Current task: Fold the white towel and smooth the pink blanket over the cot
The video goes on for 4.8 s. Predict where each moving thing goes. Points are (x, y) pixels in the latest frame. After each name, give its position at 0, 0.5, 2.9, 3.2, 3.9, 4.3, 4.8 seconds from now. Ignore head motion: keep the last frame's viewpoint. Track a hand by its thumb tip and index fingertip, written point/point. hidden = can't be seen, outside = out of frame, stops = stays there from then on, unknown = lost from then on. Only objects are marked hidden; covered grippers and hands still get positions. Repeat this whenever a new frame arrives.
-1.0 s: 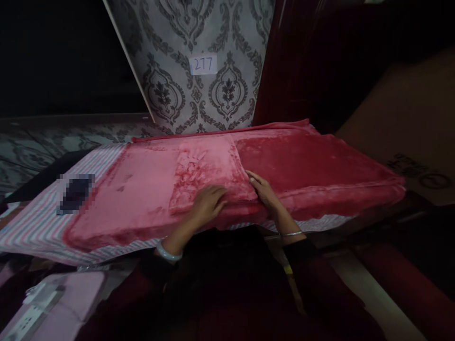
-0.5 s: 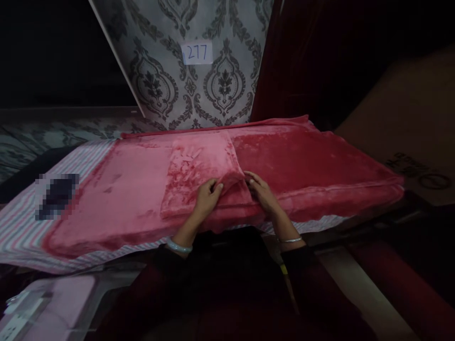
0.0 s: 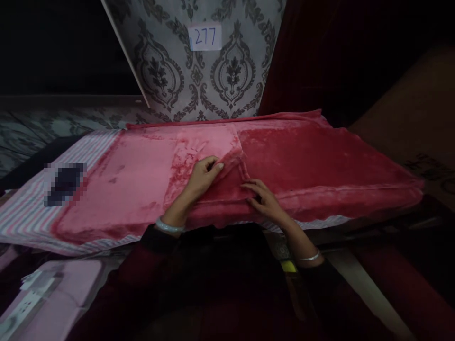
left hand: (223, 165)/(220, 170) (224, 169)/(225, 172) (231, 196)/(241, 193) (232, 199)/(240, 193) (237, 194)/(243, 191) (240, 191)/(244, 188) (207, 200)/(208, 187)
right hand: (246, 197)/(238, 188) (245, 190)/(241, 189) (231, 139)/(238, 145) (226, 129)/(230, 134) (236, 141)/(235, 134) (248, 179)/(244, 172) (249, 188)/(238, 171)

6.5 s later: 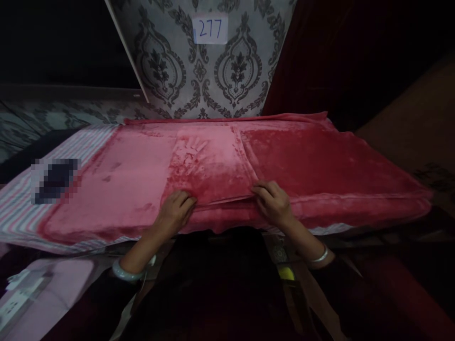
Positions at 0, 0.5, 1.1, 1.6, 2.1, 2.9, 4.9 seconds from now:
pink fleece blanket: (270, 165) (270, 167) (266, 163) (265, 165) (265, 169) (267, 168) (263, 156)
left hand: (191, 203)/(197, 203) (234, 216)/(241, 194) (223, 200)/(230, 193) (198, 198)/(197, 186) (238, 145)/(235, 135) (243, 135)/(237, 129) unknown
right hand: (257, 195)/(246, 194) (256, 204)/(246, 201) (230, 192)/(231, 176) (232, 195)/(233, 180) (231, 197)/(231, 180) (235, 199)/(232, 184) (265, 169)/(257, 144)

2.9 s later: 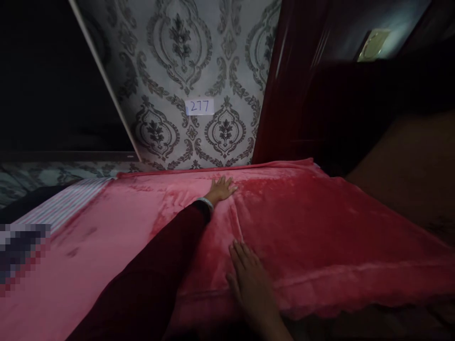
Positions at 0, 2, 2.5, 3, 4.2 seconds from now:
pink fleece blanket: (266, 225) (257, 226) (239, 235) (233, 231) (233, 231)
right hand: (232, 273)/(228, 249) (262, 243)/(249, 211) (202, 306)/(186, 270) (202, 302)/(183, 274) unknown

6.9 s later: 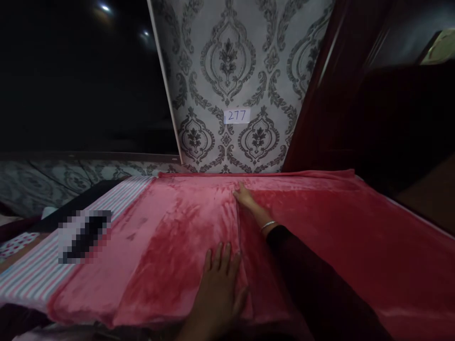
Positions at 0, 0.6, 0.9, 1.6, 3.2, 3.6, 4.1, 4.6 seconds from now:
left hand: (243, 286)/(241, 254) (247, 298)/(244, 255) (248, 300)/(244, 257) (252, 297)/(247, 266) (182, 191)/(179, 195) (184, 189)/(177, 187) (210, 198)/(209, 190) (210, 197)/(209, 188)
right hand: (233, 193)/(233, 184) (220, 203)/(222, 193) (221, 205)/(224, 196) (229, 240)/(227, 221) (214, 203)/(222, 194) (214, 202)/(223, 193) (219, 200)/(225, 192) (220, 205)/(225, 194)

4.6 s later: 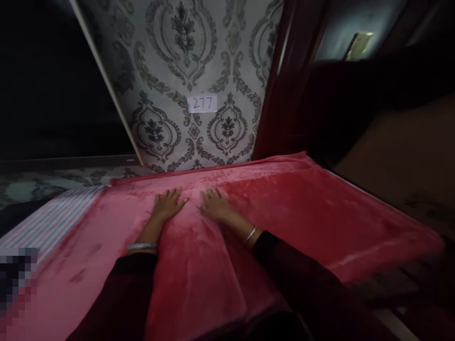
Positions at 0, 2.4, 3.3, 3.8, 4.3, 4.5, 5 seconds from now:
pink fleece blanket: (256, 232) (245, 223) (233, 213) (236, 215) (245, 217) (250, 218) (252, 230)
left hand: (184, 200)/(181, 189) (226, 201)/(226, 194) (294, 261)/(317, 255) (285, 236)/(286, 219) (259, 204)/(262, 203) (255, 201)/(259, 201) (260, 204)/(260, 203)
right hand: (197, 206)/(200, 193) (386, 214)/(380, 202) (398, 219)/(397, 222) (394, 211)/(396, 219) (390, 199)/(390, 206) (357, 184)/(354, 188) (318, 240)/(301, 230)

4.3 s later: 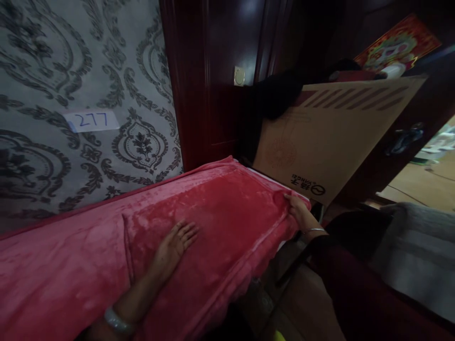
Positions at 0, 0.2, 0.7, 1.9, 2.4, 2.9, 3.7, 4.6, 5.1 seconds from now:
pink fleece blanket: (178, 242) (179, 243) (167, 262) (158, 269) (157, 275) (155, 276) (156, 282) (162, 273) (167, 266)
left hand: (180, 226)/(185, 223) (176, 224)/(183, 221) (182, 225)/(184, 223) (169, 210)/(163, 198) (162, 215)/(156, 204) (172, 223)/(158, 207) (190, 239)/(186, 243) (181, 198)/(180, 193) unknown
right hand: (278, 188)/(279, 193) (257, 182)/(257, 186) (229, 246)/(218, 240) (208, 277)/(192, 265) (205, 292)/(184, 281) (197, 294)/(179, 277) (225, 271)/(216, 263) (245, 263)/(237, 261) (240, 275)/(231, 262)

